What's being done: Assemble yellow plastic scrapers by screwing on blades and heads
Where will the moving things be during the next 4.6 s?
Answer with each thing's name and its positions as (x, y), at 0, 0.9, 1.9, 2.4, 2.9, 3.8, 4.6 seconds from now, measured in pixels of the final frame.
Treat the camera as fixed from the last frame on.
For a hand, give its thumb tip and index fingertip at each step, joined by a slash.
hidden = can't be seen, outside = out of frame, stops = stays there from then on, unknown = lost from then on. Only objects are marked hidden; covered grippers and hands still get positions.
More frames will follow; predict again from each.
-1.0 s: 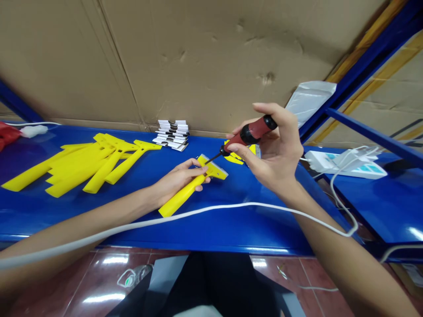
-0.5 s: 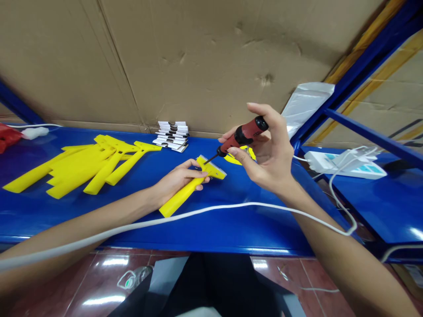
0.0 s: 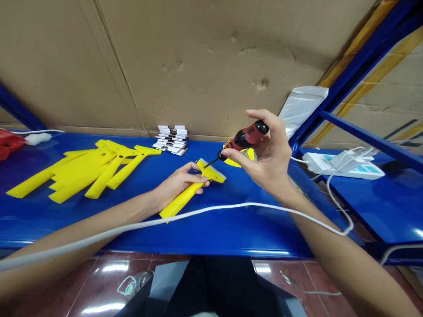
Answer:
red and black screwdriver: (242, 141) (322, 103) (234, 159) (248, 151) (240, 152) (272, 137) (283, 132)
yellow plastic scraper: (191, 189) (187, 168) (192, 180) (193, 170) (195, 170) (226, 131) (237, 122)
left hand: (209, 180)/(201, 170) (201, 159)/(190, 148) (202, 167)/(205, 179) (205, 161)/(204, 164) (203, 159)/(206, 169) (182, 130)/(161, 121) (175, 116)/(155, 105)
right hand: (225, 156)/(246, 115) (297, 111)/(329, 85) (210, 166)/(217, 164) (228, 140)/(227, 146) (218, 155)/(224, 156) (255, 124)/(257, 131) (269, 117)/(269, 126)

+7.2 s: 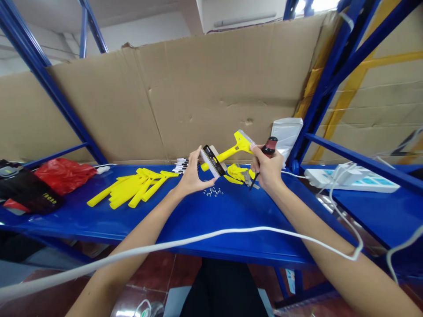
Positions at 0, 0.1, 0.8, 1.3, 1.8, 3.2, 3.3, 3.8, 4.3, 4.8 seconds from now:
red and black screwdriver: (267, 153) (265, 153) (252, 160) (250, 161) (246, 163) stops
yellow plastic scraper: (228, 153) (227, 155) (214, 178) (211, 176) (202, 184) (207, 166) (203, 167) (187, 179) (163, 204) (160, 206)
black and white card sleeve: (213, 162) (216, 162) (225, 168) (220, 161) (206, 163) (214, 154) (208, 151) (194, 158) (181, 190) (177, 189)
yellow plastic scraper: (142, 188) (142, 188) (142, 188) (142, 188) (142, 188) (142, 188) (142, 188) (142, 188) (142, 188) (155, 183)
left hand: (216, 179)/(203, 146) (219, 181)/(205, 146) (225, 174)/(223, 173) (220, 163)/(217, 166) (216, 168)/(205, 175) (214, 164)/(210, 166) (210, 159)/(208, 163) (192, 159)/(191, 168) (175, 191)/(168, 198) (158, 187)/(158, 182)
right hand: (249, 144)/(257, 150) (246, 145)/(255, 151) (233, 154)/(240, 159) (232, 153)/(236, 158) (227, 158)/(230, 160) (231, 159)/(234, 162) (232, 158)/(235, 161) (233, 161)/(238, 160) (230, 162)/(237, 162) (234, 156)/(233, 158)

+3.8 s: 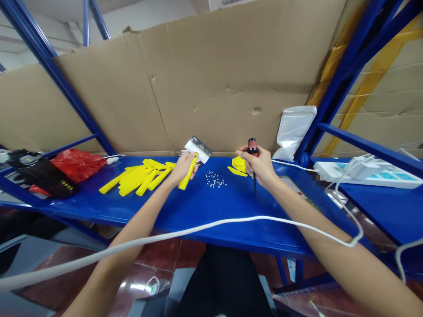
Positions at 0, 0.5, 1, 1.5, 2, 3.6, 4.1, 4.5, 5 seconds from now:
red and black screwdriver: (253, 154) (251, 155) (252, 157) (250, 158) (260, 153) hidden (274, 137) (257, 141) (240, 153)
yellow plastic scraper: (190, 170) (168, 193) stops
black and white card sleeve: (198, 149) (185, 180) stops
yellow plastic scraper: (149, 178) (149, 178) (161, 173) (171, 146) (217, 155) (210, 170) (212, 176) (213, 179) (211, 183)
metal scraper blade: hidden hidden hidden hidden hidden hidden (259, 139) (237, 142) (224, 157)
left hand: (196, 151)/(195, 159) (180, 181)/(172, 188) (163, 177)/(164, 173) (170, 156)/(170, 147) (224, 151)/(220, 147) (223, 158)/(222, 159) (225, 165)/(229, 160) (229, 167)/(233, 161) (230, 159)/(230, 163)
right hand: (238, 152)/(242, 151) (234, 153)/(241, 153) (239, 147)/(238, 149) (236, 148)/(238, 153) (248, 142)/(247, 143) unknown

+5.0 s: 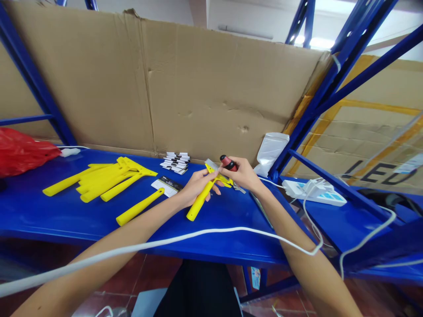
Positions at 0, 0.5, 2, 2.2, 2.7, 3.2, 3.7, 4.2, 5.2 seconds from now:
red and black screwdriver: (231, 166) (241, 163) (258, 155) (260, 154) (247, 159) (232, 168) (230, 169) (235, 163) (217, 183)
yellow plastic scraper: (204, 194) (202, 187) (201, 188) (201, 188) (200, 195) (201, 197) (203, 196) (204, 190) (197, 170)
metal scraper blade: (215, 167) (213, 161) (213, 163) (214, 163) (220, 174) (223, 177) (223, 176) (221, 170) (204, 145)
yellow scraper head plate: hidden hidden (244, 149) (246, 152) (232, 160) (222, 177) (221, 178) (221, 174) (202, 151)
left hand: (221, 171)/(220, 174) (218, 162)/(213, 168) (219, 164)/(213, 170) (219, 165)/(213, 170) (222, 175)/(220, 179) (223, 182)/(223, 183) (225, 182)/(223, 183) (224, 175)/(221, 178) (209, 155)/(205, 154)
right hand: (219, 169)/(223, 171) (231, 167)/(236, 166) (245, 144)/(244, 152) (244, 148)/(249, 157) (228, 160)/(237, 164) (215, 174)/(221, 174) (214, 176)/(221, 175) (218, 170)/(223, 168) (212, 191)/(217, 189)

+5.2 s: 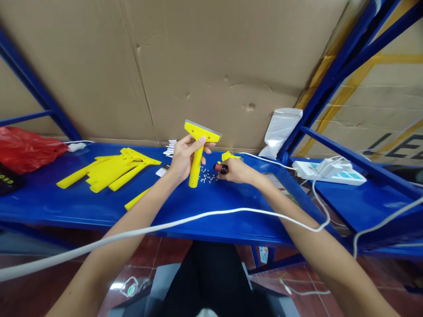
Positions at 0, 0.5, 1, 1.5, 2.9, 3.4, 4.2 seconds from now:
red and black screwdriver: (222, 168) (219, 173) (234, 147) (228, 154) (231, 152) (231, 153) (239, 152)
yellow plastic scraper: (198, 155) (200, 158) (196, 162) (202, 173) (203, 175) (204, 175) (206, 172)
metal scraper blade: (204, 128) (207, 131) (201, 137) (212, 149) (213, 150) (214, 150) (217, 148)
yellow scraper head plate: (202, 134) (206, 137) (199, 141) (211, 153) (212, 154) (212, 154) (215, 152)
left hand: (209, 138)/(206, 138) (213, 140)/(210, 140) (205, 143)/(204, 144) (219, 158)/(217, 159) (216, 159)/(218, 161) (217, 159)/(218, 161) (219, 155)/(219, 156)
right hand: (217, 176)/(222, 174) (213, 183)/(215, 176) (223, 147)/(230, 152) (218, 159)/(228, 162) (214, 160)/(223, 162) (213, 160)/(222, 162) (219, 156)/(226, 157)

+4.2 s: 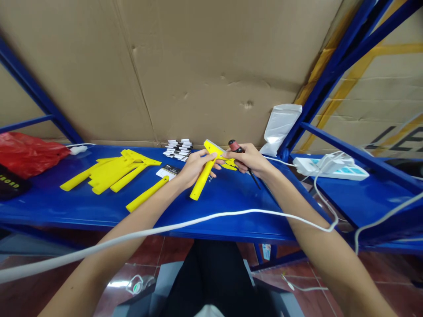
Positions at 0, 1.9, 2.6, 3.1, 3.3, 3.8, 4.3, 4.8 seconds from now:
red and black screwdriver: (238, 151) (238, 153) (236, 155) (235, 156) (237, 154) (241, 150) (240, 151) (250, 145)
yellow plastic scraper: (206, 172) (211, 178) (214, 181) (216, 182) (216, 178) (215, 172) (215, 154) (195, 153)
metal scraper blade: (216, 147) (213, 151) (215, 152) (216, 153) (216, 154) (221, 149) (216, 137) (210, 123)
yellow scraper head plate: (215, 151) (213, 157) (216, 162) (216, 163) (215, 159) (220, 154) (218, 148) (209, 129)
left hand: (219, 154)/(218, 155) (211, 167)/(208, 166) (214, 158)/(209, 159) (214, 161)/(208, 159) (207, 141)/(204, 142) (221, 166)/(223, 154) (215, 166)/(224, 150) (206, 144)/(201, 131)
right hand: (219, 155)/(226, 156) (219, 162)/(225, 162) (219, 165)/(225, 163) (219, 166)/(224, 164) (219, 161)/(224, 159) (221, 152)/(228, 152) (218, 149)/(226, 152) (238, 130)/(243, 137)

